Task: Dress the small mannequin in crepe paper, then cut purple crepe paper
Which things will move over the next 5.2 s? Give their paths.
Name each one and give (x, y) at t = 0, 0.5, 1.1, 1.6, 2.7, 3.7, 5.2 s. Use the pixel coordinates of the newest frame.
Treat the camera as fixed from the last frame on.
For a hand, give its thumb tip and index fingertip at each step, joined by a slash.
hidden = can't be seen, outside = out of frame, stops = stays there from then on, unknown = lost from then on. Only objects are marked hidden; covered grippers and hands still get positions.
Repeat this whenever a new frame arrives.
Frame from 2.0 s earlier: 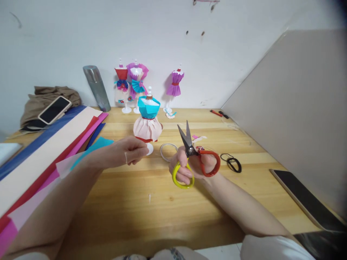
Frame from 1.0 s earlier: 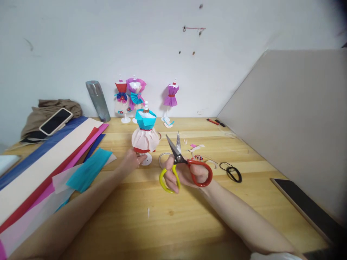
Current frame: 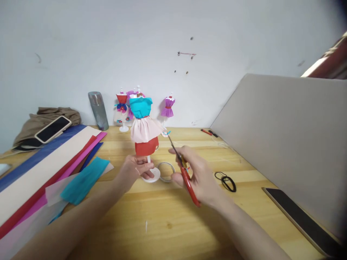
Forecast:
scissors with red and yellow handles: (183, 168) (172, 147) (181, 147) (181, 149) stops
left hand: (159, 165)/(153, 167) (155, 163)/(149, 166) (154, 165)/(149, 168) (154, 165)/(148, 171) (157, 165)/(148, 172) (154, 164)/(149, 168) (153, 163)/(146, 169)
right hand: (171, 173)/(168, 156) (159, 150)/(162, 135) (168, 152)/(169, 138) (169, 154)/(170, 138) (166, 157)/(168, 140) (170, 153)/(171, 138) (172, 151)/(172, 141)

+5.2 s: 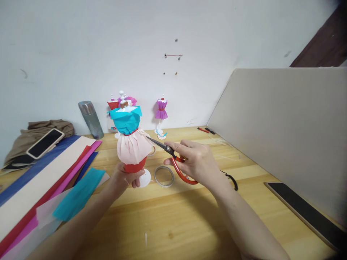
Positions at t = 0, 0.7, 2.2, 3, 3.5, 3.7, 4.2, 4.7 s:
small mannequin in teal top and pale pink skirt: (132, 142) (131, 141) (131, 140) (136, 143) (136, 143) (136, 144) (139, 146) (140, 146)

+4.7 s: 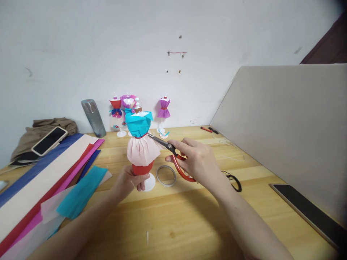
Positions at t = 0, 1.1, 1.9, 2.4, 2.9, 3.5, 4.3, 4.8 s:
scissors with red and yellow handles: (174, 152) (154, 202) (152, 206) stops
small mannequin in teal top and pale pink skirt: (142, 145) (124, 137) (132, 146) (132, 146) (133, 146) (132, 146) stops
left hand: (150, 175)/(145, 181) (132, 158)/(133, 160) (137, 165)/(137, 168) (137, 165)/(137, 169) (135, 169)/(138, 167) (133, 167)/(132, 173) (124, 162)/(122, 167) (127, 154)/(130, 166)
right hand: (165, 153)/(168, 145) (155, 206)/(154, 201) (142, 182)/(142, 183) (193, 154)/(190, 156) (200, 141)/(196, 143) (192, 137)/(198, 147) (145, 166)/(148, 165) (137, 156)/(138, 158)

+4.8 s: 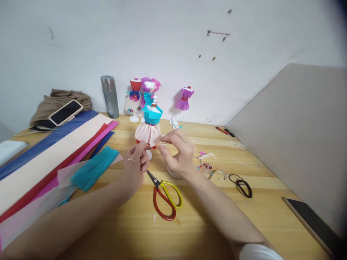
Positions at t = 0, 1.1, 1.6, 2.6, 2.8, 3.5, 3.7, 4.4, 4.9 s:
left hand: (148, 137)/(148, 150) (153, 140)/(146, 148) stops
right hand: (160, 141)/(160, 143) (157, 127)/(154, 132) (156, 126)/(156, 132) (157, 130)/(156, 131) (153, 135)/(156, 136) (155, 131)/(157, 133) (156, 131)/(155, 133) (157, 131)/(156, 131) (158, 132)/(158, 134)

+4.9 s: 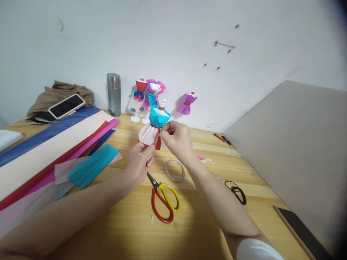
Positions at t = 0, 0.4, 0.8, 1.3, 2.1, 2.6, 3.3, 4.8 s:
scissors with red and yellow handles: (160, 193) (160, 193) (160, 193) (160, 193) (160, 193) (160, 193) (160, 194) (197, 157)
small mannequin in teal top and pale pink skirt: (153, 131) (152, 132) (153, 132) (154, 132) (154, 131) (154, 131) (151, 131) (170, 130)
left hand: (158, 143)/(155, 145) (159, 143)/(152, 150) (159, 143)/(153, 148) (158, 146)/(146, 153) (158, 152)/(147, 156) (150, 151)/(150, 155) (151, 151)/(150, 153) (164, 164)/(160, 169)
right hand: (163, 133)/(163, 136) (161, 133)/(157, 136) (162, 135)/(156, 134) (164, 147)/(157, 146) (164, 154)/(157, 154) (166, 185)/(167, 188) (170, 203)/(158, 190) (198, 175)/(186, 156)

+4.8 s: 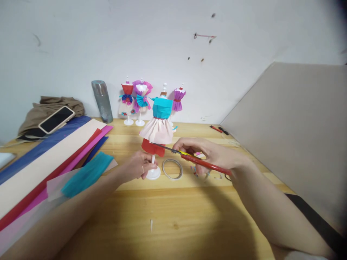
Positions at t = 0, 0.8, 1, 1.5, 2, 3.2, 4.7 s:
scissors with red and yellow handles: (185, 155) (186, 155) (186, 156) (184, 155) (184, 156) (170, 192) (156, 199)
small mannequin in teal top and pale pink skirt: (158, 131) (160, 131) (160, 131) (161, 132) (160, 132) (143, 128) (144, 133)
left hand: (158, 166)/(155, 171) (158, 166)/(155, 171) (159, 166)/(155, 171) (158, 165)/(154, 170) (155, 164)/(154, 169) (153, 157)/(153, 162) (146, 154)/(145, 153)
right hand: (187, 175)/(176, 156) (187, 173)/(178, 156) (188, 175)/(178, 157) (185, 172)/(178, 157) (184, 173)/(177, 158) (173, 206)/(166, 189) (158, 195)/(158, 190)

